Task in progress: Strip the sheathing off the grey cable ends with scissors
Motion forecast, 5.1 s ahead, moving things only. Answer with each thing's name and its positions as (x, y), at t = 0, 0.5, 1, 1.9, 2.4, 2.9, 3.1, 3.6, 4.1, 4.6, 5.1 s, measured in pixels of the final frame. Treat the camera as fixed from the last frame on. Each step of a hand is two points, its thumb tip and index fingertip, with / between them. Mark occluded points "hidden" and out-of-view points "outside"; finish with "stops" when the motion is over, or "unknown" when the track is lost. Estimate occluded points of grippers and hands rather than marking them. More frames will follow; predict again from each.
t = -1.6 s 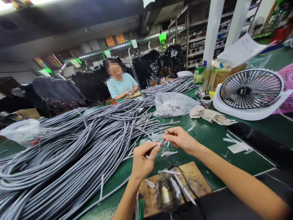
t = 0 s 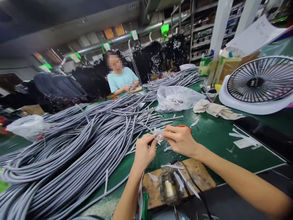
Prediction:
orange-handled scissors: (184, 128) (179, 129) (175, 130) (169, 142) (174, 135) (173, 128) (173, 129) (169, 137) (171, 135) stops
grey cable: (153, 138) (157, 138) (148, 136) (147, 150) (147, 140) (160, 137) (157, 137) (152, 135) (152, 139) stops
left hand: (159, 139)/(162, 135) (157, 139)/(161, 135) (149, 132)/(152, 129) (152, 143)/(151, 150) (153, 139)/(154, 135) (159, 134)/(162, 146) (158, 133)/(161, 142) (153, 131)/(156, 134) (154, 132)/(157, 132) (153, 132)/(156, 131) (152, 133)/(156, 134)
right hand: (164, 135)/(164, 138) (166, 131)/(170, 138) (174, 135)/(174, 134) (161, 144)/(167, 143) (163, 135)/(173, 137) (162, 133)/(169, 131) (164, 133)/(168, 131) (162, 138)/(166, 137) (161, 136)/(168, 136) stops

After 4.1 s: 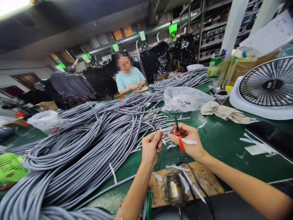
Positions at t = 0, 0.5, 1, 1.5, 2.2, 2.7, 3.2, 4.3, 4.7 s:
grey cable: (158, 139) (159, 139) (159, 141) (159, 139) (158, 140) (158, 143) (158, 143) (164, 139) (161, 139)
left hand: (161, 132)/(164, 132) (160, 132)/(163, 131) (159, 133)/(163, 134) (160, 134)/(159, 135) (165, 139)/(166, 133) (158, 135)/(161, 137) (157, 133)/(156, 136) (170, 141)/(167, 136) (165, 137)/(166, 135)
right hand: (168, 137)/(175, 137) (169, 135)/(176, 136) (169, 137)/(176, 137) (168, 138)/(175, 138) (171, 136)/(177, 136) (168, 140)/(175, 140) (168, 139)/(176, 139) (174, 140)/(174, 139) (167, 137)/(171, 137)

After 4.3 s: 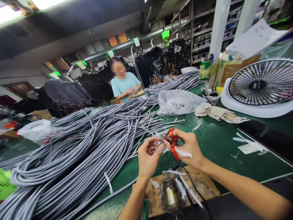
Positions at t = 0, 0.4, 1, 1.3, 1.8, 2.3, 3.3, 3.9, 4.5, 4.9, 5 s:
orange-handled scissors: (172, 143) (170, 139) (168, 147) (173, 141) (175, 137) (174, 141) (175, 144) (170, 152) (178, 139) stops
grey cable: (158, 144) (155, 144) (155, 142) (158, 145) (157, 145) (161, 147) (146, 149) (149, 151) outside hidden hidden
left hand: (164, 145)/(161, 141) (159, 142)/(160, 140) (156, 142)/(155, 138) (164, 145)/(162, 143) (158, 146)/(161, 142) (167, 146)/(165, 143) (149, 148)/(155, 150) (153, 147)/(152, 149) outside/(140, 216) outside outside
right hand: (168, 144)/(168, 143) (160, 142)/(165, 141) (161, 146)/(162, 144) (165, 141)/(168, 139) (163, 139)/(170, 139) (166, 142)/(169, 140) (166, 144)/(172, 140) (169, 146)/(171, 150) (179, 137)/(180, 136) (178, 135)/(178, 133) (175, 135)/(176, 133)

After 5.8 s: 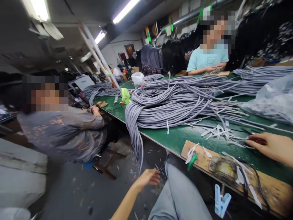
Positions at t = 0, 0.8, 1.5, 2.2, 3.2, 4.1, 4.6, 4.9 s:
grey cable: hidden (153, 96) (260, 120) (265, 125) (250, 121) (250, 123) (252, 122) (253, 124)
small thin metal blade: hidden hidden outside outside (274, 122) (275, 124) (273, 124) (277, 124)
left hand: (155, 167)/(157, 169) (152, 102)/(152, 97) (268, 122)/(268, 118) (267, 129)/(269, 129) (254, 123)/(265, 115) (258, 125)/(264, 122) (252, 125)/(265, 118) (255, 127)/(269, 122)
right hand: (245, 141)/(248, 140) (257, 144)/(251, 143) outside/(290, 116) outside/(283, 123) (278, 128)/(272, 131) (273, 129)/(265, 132) (276, 129)/(268, 133) (274, 125)/(266, 138)

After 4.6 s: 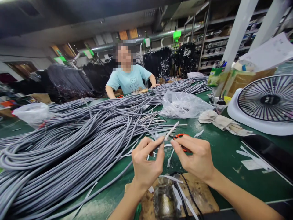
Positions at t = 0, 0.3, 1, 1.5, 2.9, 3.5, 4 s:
grey cable: (160, 144) (162, 145) (159, 143) (161, 143) (155, 140) (163, 143) (158, 142)
left hand: (162, 146)/(165, 137) (164, 147)/(169, 139) (161, 145)/(164, 136) (160, 146)/(165, 137) (160, 136)/(161, 134) (165, 145)/(168, 138) (162, 143)/(165, 138)
right hand: (174, 143)/(173, 148) (172, 140)/(174, 152) (174, 142)/(174, 146) (175, 144)/(174, 147) (170, 148)/(168, 153) (172, 140)/(173, 149) (170, 143)/(170, 149)

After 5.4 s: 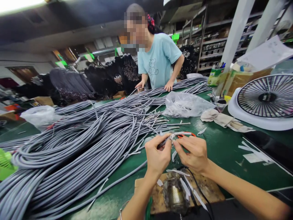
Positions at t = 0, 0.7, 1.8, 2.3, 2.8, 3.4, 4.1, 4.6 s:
grey cable: (166, 141) (168, 137) (170, 139) (173, 141) (159, 133) (170, 136) (170, 139) (164, 135)
left hand: (169, 139)/(174, 137) (167, 141)/(170, 134) (169, 142)/(172, 135) (172, 146)/(174, 137) (164, 132)/(166, 132) (170, 140)/(172, 135) (168, 138)/(171, 136) (165, 135)/(169, 134)
right hand: (175, 142)/(174, 147) (178, 138)/(180, 142) (178, 139)/(179, 144) (178, 144)/(177, 149) (178, 157)/(176, 161) (178, 136)/(179, 145) (176, 146)/(175, 152) (175, 137)/(176, 145)

